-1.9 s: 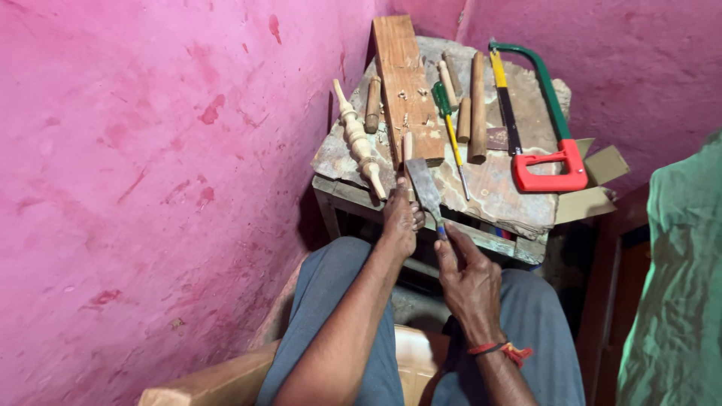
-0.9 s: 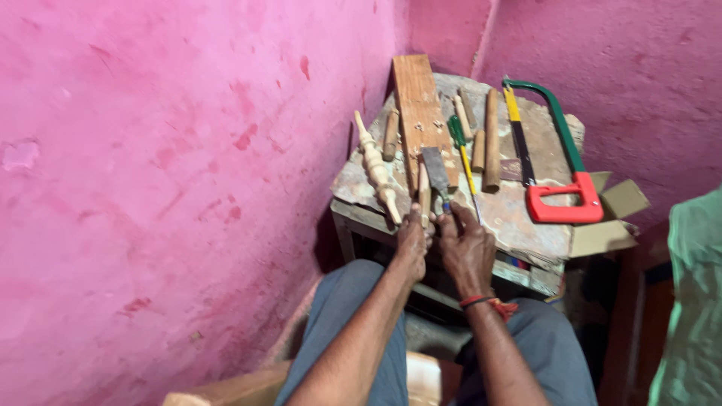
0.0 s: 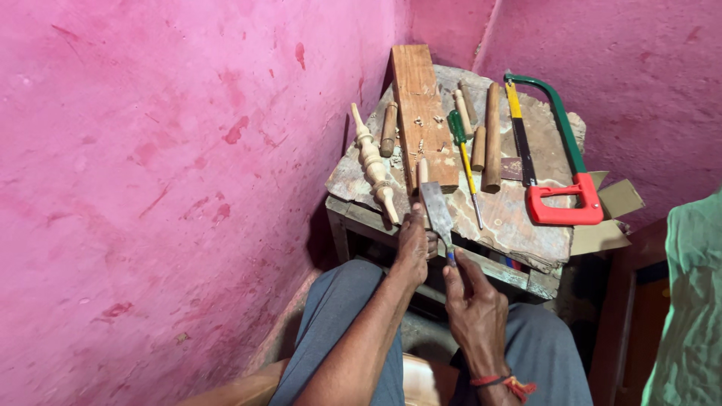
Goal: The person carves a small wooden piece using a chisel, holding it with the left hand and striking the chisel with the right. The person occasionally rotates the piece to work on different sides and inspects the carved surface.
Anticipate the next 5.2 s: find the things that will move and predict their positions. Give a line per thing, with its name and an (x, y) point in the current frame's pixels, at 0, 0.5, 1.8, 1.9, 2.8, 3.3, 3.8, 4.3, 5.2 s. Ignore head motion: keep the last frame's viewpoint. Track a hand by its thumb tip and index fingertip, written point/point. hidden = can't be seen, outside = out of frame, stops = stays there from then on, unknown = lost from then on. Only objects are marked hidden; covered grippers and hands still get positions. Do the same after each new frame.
flat chisel with blue handle: (443, 230) (444, 215) (450, 236) (448, 230) (443, 232) (439, 233) (441, 239) (441, 220) (441, 225)

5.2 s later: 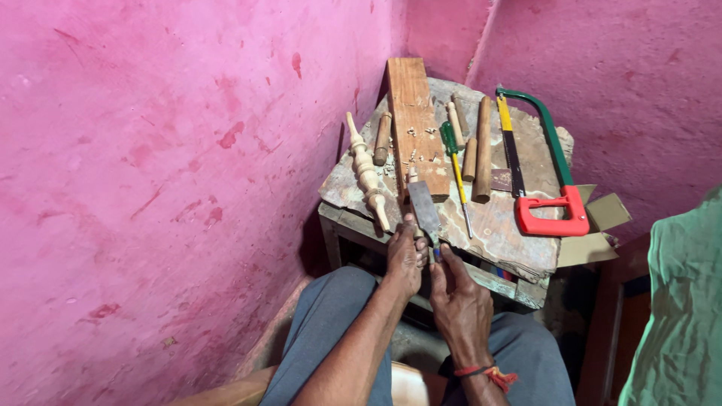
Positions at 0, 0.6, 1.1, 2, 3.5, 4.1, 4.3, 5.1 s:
flat chisel with blue handle: (431, 229) (436, 199) (433, 228) (435, 227) (426, 216) (424, 208) (433, 220) (431, 247)
right hand: (435, 267)/(444, 248) (441, 245)/(453, 224) (439, 270)/(451, 250) (442, 265)/(452, 245) (435, 255)/(444, 236) (433, 243)/(438, 229) (440, 262)/(451, 245) (439, 292)/(449, 272)

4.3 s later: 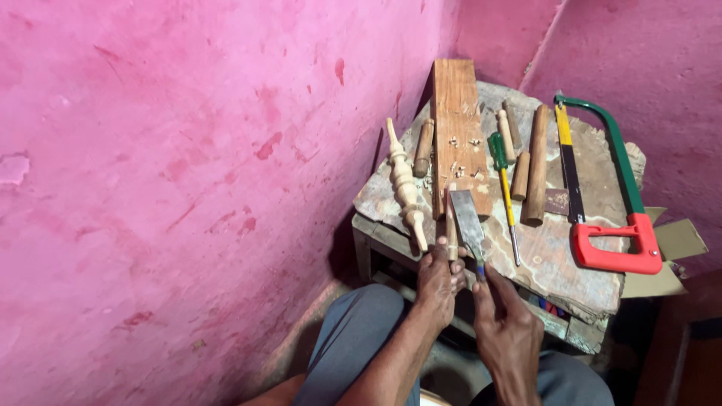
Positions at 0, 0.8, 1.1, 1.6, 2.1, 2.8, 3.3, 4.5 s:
flat chisel with blue handle: (474, 241) (470, 270) (472, 223) (468, 258) (473, 246) (468, 243) (464, 235) (481, 239)
right hand: (480, 288)/(492, 270) (475, 321)/(487, 299) (477, 262)/(487, 242) (473, 302)/(484, 282) (478, 289)/(487, 269) (474, 286)/(484, 266) (469, 276)/(480, 257) (483, 281)/(497, 262)

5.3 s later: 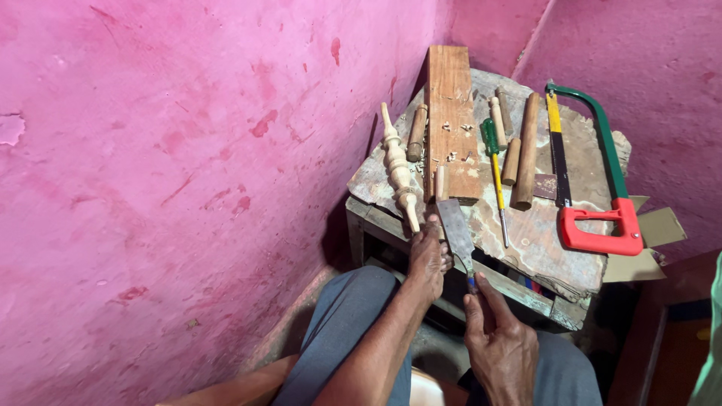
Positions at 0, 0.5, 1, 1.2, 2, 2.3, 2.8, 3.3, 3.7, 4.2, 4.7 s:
flat chisel with blue handle: (464, 253) (461, 231) (463, 226) (463, 227) (464, 233) (462, 234) (463, 214) (462, 234) stops
right hand: (469, 301)/(483, 279) (467, 271)/(478, 252) (469, 269)/(478, 248) (470, 268)/(478, 250) (467, 274)/(479, 253) (467, 276)/(478, 255) (468, 251)/(478, 235) (467, 277)/(478, 257) (471, 277)/(481, 257) (468, 280)/(480, 257) (465, 278)/(475, 259)

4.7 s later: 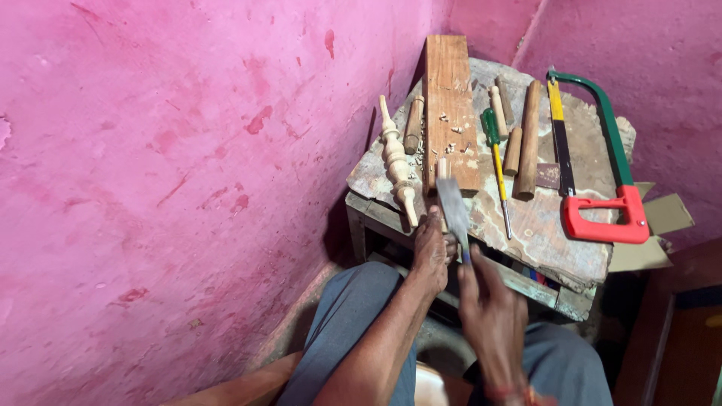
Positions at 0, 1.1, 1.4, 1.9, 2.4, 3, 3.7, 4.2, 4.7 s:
flat chisel with blue handle: (460, 230) (464, 218) (461, 221) (465, 206) (465, 233) (459, 218) (462, 215) (461, 244) (460, 246)
right hand: (466, 274)/(476, 254) (471, 257)/(479, 241) (466, 258)/(476, 241) (469, 245)/(479, 227) (471, 277)/(482, 258) (466, 258)/(476, 241) (467, 254)/(478, 236) (468, 288)/(480, 265) (464, 290)/(477, 268)

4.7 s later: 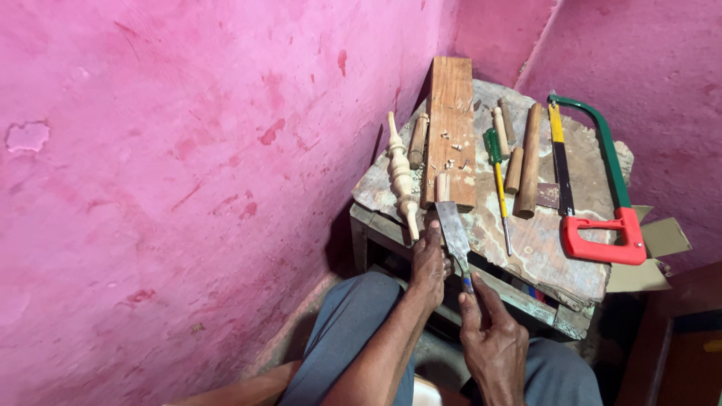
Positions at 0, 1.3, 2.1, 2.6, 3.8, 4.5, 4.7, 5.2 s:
flat chisel with blue handle: (460, 254) (451, 238) (448, 244) (447, 238) (466, 223) (459, 211) (461, 211) (442, 226)
small pale wooden workpiece: (442, 202) (435, 196) (433, 199) (432, 193) (448, 197) (444, 195) (444, 193) (428, 213)
left hand: (435, 222)/(445, 238) (429, 222)/(441, 243) (427, 222)/(432, 238) (427, 221)/(436, 232) (445, 208)/(448, 219) (439, 207)/(447, 222) (443, 206)/(449, 218) (422, 223)/(435, 232)
right hand: (464, 296)/(477, 275) (456, 282)/(469, 260) (454, 283)/(466, 262) (453, 279)/(466, 258) (468, 257)/(481, 242) (465, 255)/(476, 240) (466, 247)/(475, 230) (449, 267)/(459, 248)

